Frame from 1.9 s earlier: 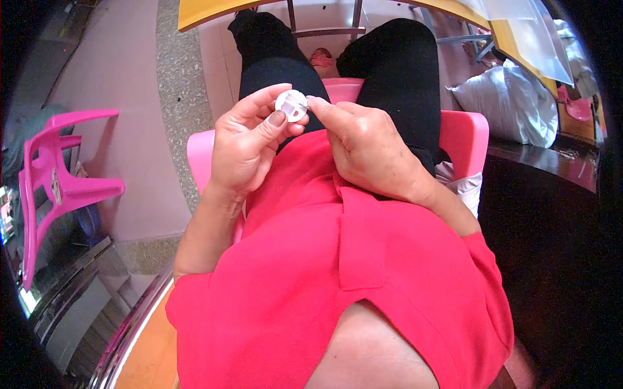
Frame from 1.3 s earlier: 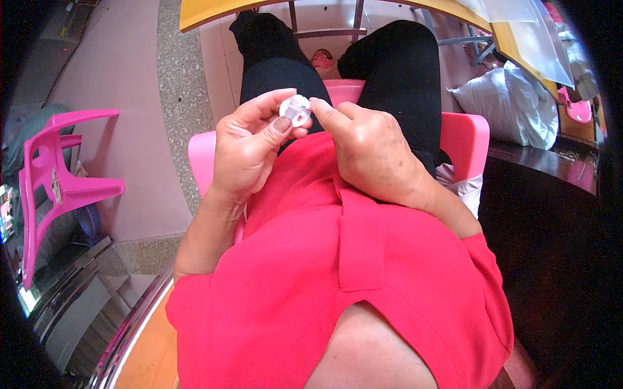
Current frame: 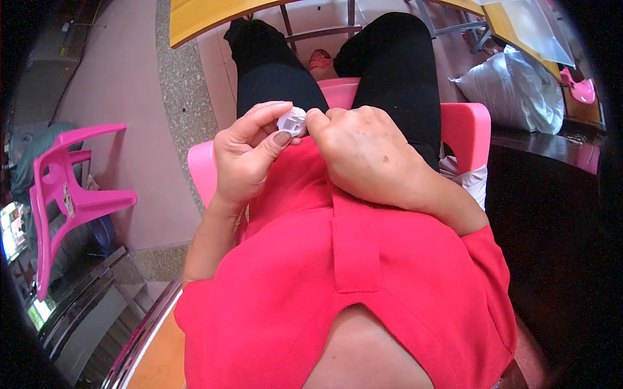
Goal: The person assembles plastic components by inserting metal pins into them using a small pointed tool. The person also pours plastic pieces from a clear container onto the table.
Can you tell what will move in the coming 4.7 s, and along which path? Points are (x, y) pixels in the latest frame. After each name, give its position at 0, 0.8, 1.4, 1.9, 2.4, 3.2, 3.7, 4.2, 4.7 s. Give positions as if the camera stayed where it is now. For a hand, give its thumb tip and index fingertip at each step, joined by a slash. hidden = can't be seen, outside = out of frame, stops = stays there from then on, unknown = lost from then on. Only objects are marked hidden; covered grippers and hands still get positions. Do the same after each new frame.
round white plastic component: (292, 122) (287, 114) (285, 112) (288, 118) (289, 116) (290, 118) (288, 120) (287, 105) hidden
small pointed tool with clear handle: (305, 123) (305, 120) (301, 119) (299, 124) (301, 121) (304, 125) (298, 125) (303, 108) (328, 56)
left hand: (288, 135)/(290, 107) (286, 127)/(282, 98) (287, 128)/(282, 98) (290, 131)/(287, 107) (288, 131)/(287, 103) (293, 138)/(287, 109) (291, 135)/(286, 112) (282, 112)/(282, 95) unknown
right hand: (332, 143)/(326, 128) (320, 131)/(305, 131) (317, 140)/(310, 133) (319, 142)/(319, 128) (325, 140)/(321, 128) (321, 146)/(320, 138) (319, 147)/(318, 135) (331, 121)/(322, 110) (349, 69)/(341, 75)

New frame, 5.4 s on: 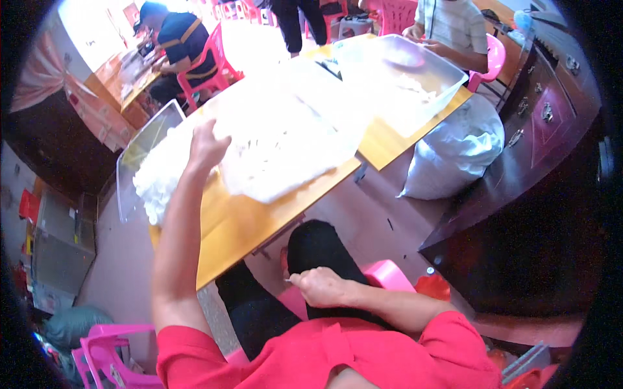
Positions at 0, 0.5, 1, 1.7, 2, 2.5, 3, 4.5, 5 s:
large clear plastic bin: (287, 131) (296, 147) (262, 213) (146, 254) (152, 244) (143, 240) (150, 222) hidden hidden
pile of white plastic pieces: (273, 160) (290, 172) (261, 231) (156, 268) (157, 266) (147, 258) (157, 245) (201, 219) (195, 222)
left hand: (227, 138)/(213, 118) (234, 183)/(224, 154) (244, 248)/(234, 216) (221, 229)/(198, 222) (175, 222)/(156, 227) (202, 218)/(186, 210) (211, 220)/(190, 209) (204, 219)/(191, 213) (228, 227)/(206, 213)
right hand: (304, 290)/(300, 285) (408, 177)/(414, 165) (285, 29)/outside (107, 117)/(117, 115) (108, 113)/(116, 113) (82, 134)/(87, 125) (80, 136)/(85, 126) unknown

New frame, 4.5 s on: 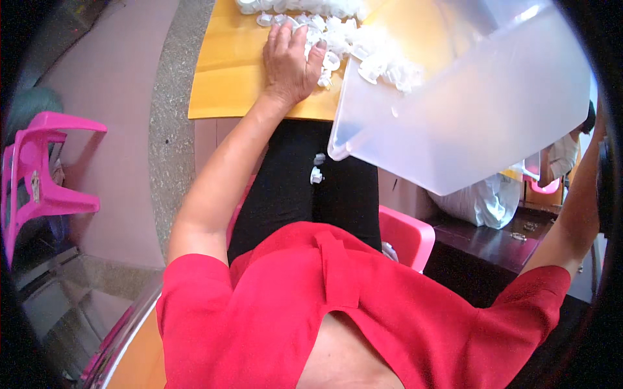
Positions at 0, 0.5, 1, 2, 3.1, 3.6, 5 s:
small pointed tool with clear handle: hidden hidden hidden hidden (416, 183) (367, 184) (310, 242)
large clear plastic bin: hidden hidden hidden (467, 85) (449, 203) stops
left hand: (322, 48)/(306, 28) (345, 80)/(337, 45) (339, 85)/(336, 53) (323, 179)/(337, 161) (352, 125)/(348, 120) (384, 73)/(384, 63) (269, 254)/(277, 234)

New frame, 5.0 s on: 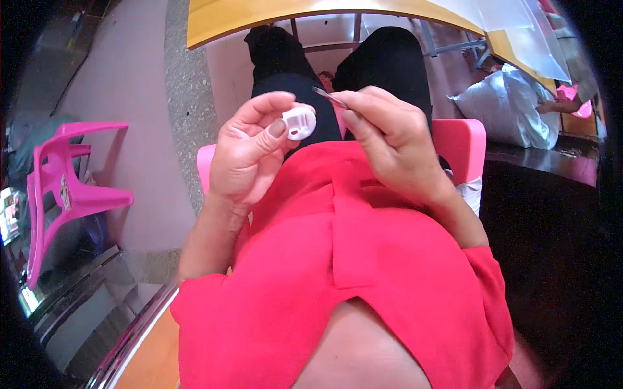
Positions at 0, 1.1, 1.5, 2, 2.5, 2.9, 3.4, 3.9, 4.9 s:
small pointed tool with clear handle: (333, 99) (312, 124) (308, 121) (319, 118) (316, 118) (313, 115) (312, 115) (320, 108) (320, 124)
left hand: (281, 125)/(289, 100) (282, 133)/(286, 103) (286, 136)/(288, 104) (290, 132)/(295, 103) (291, 130)/(294, 102) (290, 128)/(294, 100) (289, 129)/(293, 101) (291, 134)/(294, 104) (300, 145)/(297, 108)
right hand: (352, 119)/(336, 103) (337, 132)/(317, 118) (333, 142)/(310, 115) (352, 131)/(325, 107) (346, 136)/(324, 107) (342, 135)/(325, 104) (334, 136)/(326, 104) (342, 133)/(336, 100) (346, 144)/(336, 114)

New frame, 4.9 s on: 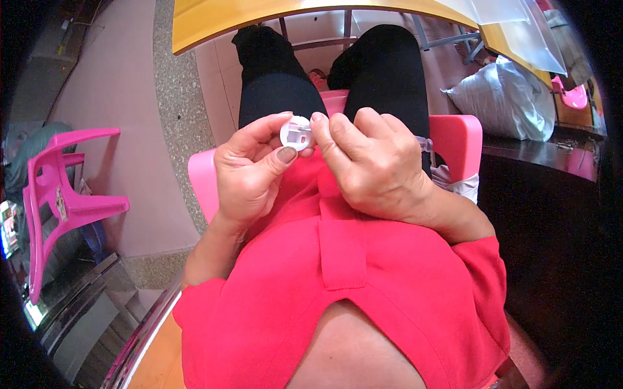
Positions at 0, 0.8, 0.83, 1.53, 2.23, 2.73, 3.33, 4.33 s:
left hand: (290, 152)/(286, 114) (295, 141)/(288, 106) (296, 141)/(288, 106) (297, 142)/(288, 108) (301, 144)/(299, 116) (296, 144)/(290, 111) (303, 151)/(302, 119) (305, 153)/(307, 119)

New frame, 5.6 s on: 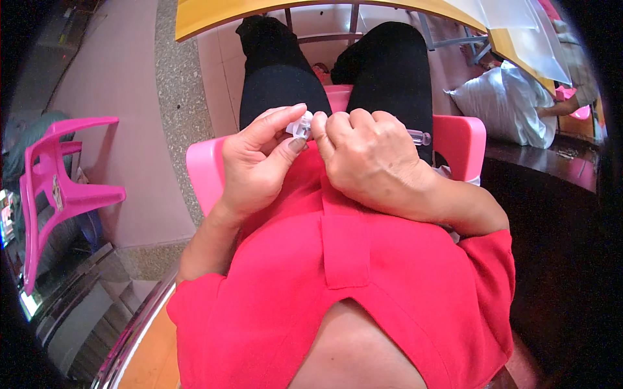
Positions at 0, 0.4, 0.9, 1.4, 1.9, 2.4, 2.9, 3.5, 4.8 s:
small pointed tool with clear handle: (310, 127) (314, 126) (321, 127) (320, 123) (315, 69) (315, 58) (313, 63) (345, 19) (326, 11)
round white plastic component: (301, 126) (303, 125) (307, 123) (310, 118) outside hidden hidden hidden hidden
round white plastic component: hidden hidden hidden hidden outside outside outside (316, 29) (324, 45)
left hand: (302, 142)/(305, 110) (304, 139)/(305, 106) (299, 133)/(305, 101) (304, 129)/(312, 100) outside outside outside (314, 22)/(311, 15) (303, 38)/(312, 34)
right hand: (335, 142)/(327, 116) (342, 142)/(333, 121) (352, 143)/(340, 117) (345, 138)/(340, 119) (333, 80)/(331, 85) (336, 70)/(325, 67) (329, 76)/(317, 74) (340, 33)/(334, 28) (332, 29)/(330, 24)

